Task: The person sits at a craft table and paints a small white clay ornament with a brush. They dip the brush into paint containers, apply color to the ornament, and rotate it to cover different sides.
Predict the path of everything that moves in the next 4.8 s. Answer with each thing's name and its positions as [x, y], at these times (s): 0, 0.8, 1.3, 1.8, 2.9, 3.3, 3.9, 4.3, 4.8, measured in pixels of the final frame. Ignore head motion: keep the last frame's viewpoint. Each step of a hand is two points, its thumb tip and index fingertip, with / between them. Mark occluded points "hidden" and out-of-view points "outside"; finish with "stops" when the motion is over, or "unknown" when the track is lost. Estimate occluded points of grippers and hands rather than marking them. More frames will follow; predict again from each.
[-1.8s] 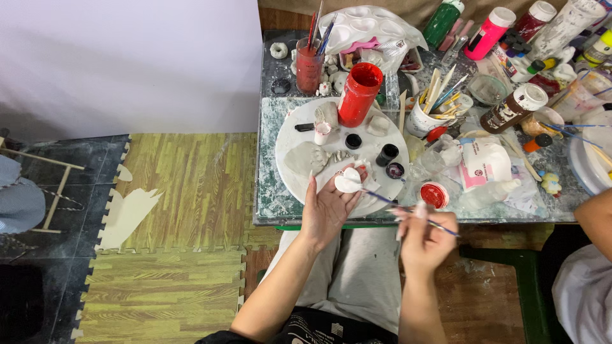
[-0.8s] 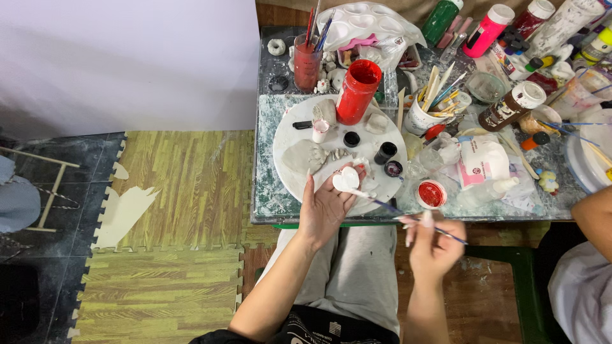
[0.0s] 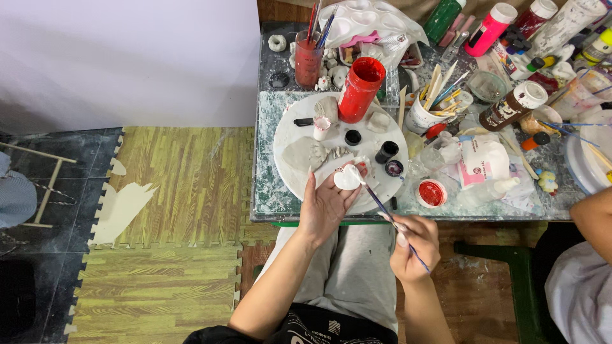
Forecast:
right hand: [402, 235]/[407, 234] [401, 227]/[405, 227] [406, 232]/[414, 231] [398, 225]/[404, 228] [404, 221]/[411, 224] [408, 223]/[414, 229] [411, 224]/[416, 227] [412, 223]/[418, 223] [407, 230]/[412, 232]

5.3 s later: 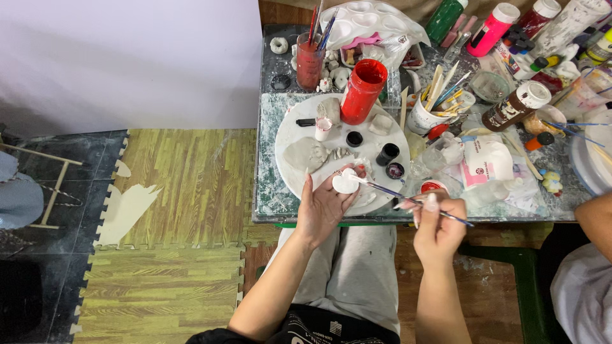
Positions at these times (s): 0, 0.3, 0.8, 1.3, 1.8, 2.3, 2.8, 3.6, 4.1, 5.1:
blue paintbrush with white-coated tip: [410, 201] [412, 199] [398, 206] [401, 211] [398, 221] [409, 225] [403, 214] [401, 211] [397, 210] [408, 229]
right hand: [429, 200]/[428, 203] [430, 200]/[429, 203] [411, 207]/[414, 210] [416, 213]/[418, 216] [409, 227]/[417, 230] [421, 227]/[429, 232] [421, 223]/[426, 227] [415, 217]/[420, 220] [410, 216]/[415, 216] [421, 232]/[425, 239]

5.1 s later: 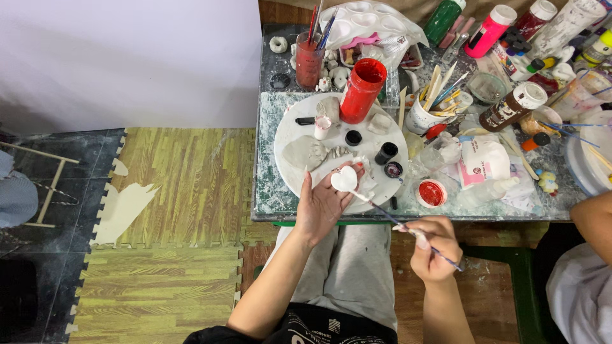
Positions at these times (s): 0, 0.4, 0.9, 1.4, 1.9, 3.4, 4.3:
blue paintbrush with white-coated tip: [405, 228] [399, 213] [412, 218] [417, 213] [396, 226] [410, 210] [394, 214]
right hand: [419, 232]/[423, 238] [418, 218]/[422, 222] [428, 221]/[431, 220] [432, 217]/[437, 219] [405, 231]/[413, 233] [422, 210]/[428, 214] [404, 227]/[413, 228]

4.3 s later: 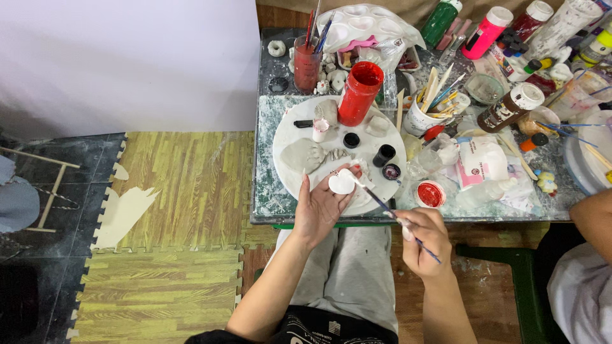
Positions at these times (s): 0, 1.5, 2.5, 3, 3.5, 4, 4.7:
blue paintbrush with white-coated tip: [394, 216] [389, 214] [405, 226] [407, 210] [403, 216] [402, 215] [395, 219]
right hand: [404, 228]/[413, 230] [394, 226]/[401, 226] [416, 226]/[421, 231] [426, 211]/[428, 214] [416, 217]/[414, 222] [415, 216]/[417, 220] [403, 220]/[407, 224]

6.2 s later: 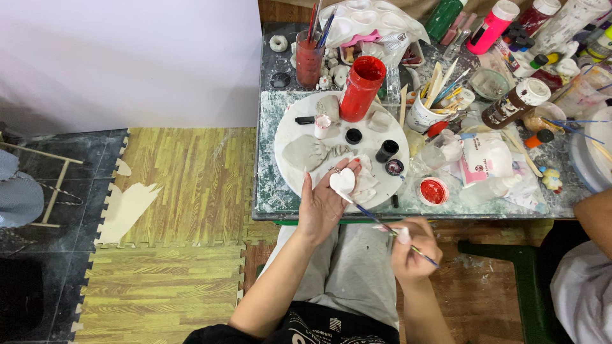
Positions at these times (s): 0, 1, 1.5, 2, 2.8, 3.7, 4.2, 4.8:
blue paintbrush with white-coated tip: [388, 227] [405, 221] [411, 222] [423, 217] [419, 212] [414, 214] [395, 210] [405, 227]
right hand: [402, 233]/[406, 237] [418, 228]/[423, 233] [434, 226]/[438, 230] [442, 222]/[446, 223] [435, 213]/[439, 217] [430, 216]/[433, 218] [401, 220]/[405, 220] [415, 226]/[422, 230]

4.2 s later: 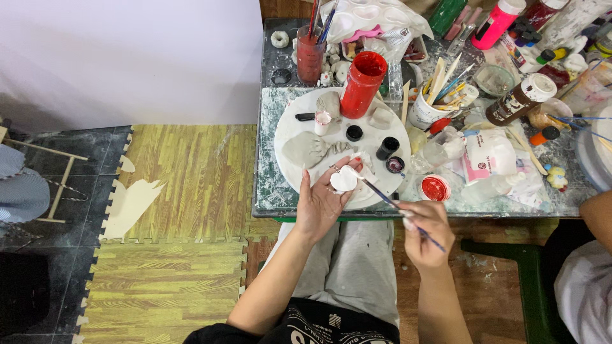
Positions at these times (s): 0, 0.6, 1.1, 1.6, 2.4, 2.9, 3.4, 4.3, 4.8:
blue paintbrush with white-coated tip: [397, 207] [407, 224] [406, 207] [406, 220] [410, 211] [404, 214] [399, 222] [401, 223] [405, 215]
right hand: [403, 218]/[407, 217] [417, 223]/[424, 227] [419, 215]/[426, 218] [414, 220]/[423, 225] [422, 218]/[427, 219] [413, 221]/[418, 223] [407, 225]/[413, 229] [406, 224]/[413, 227] [413, 218]/[420, 222]

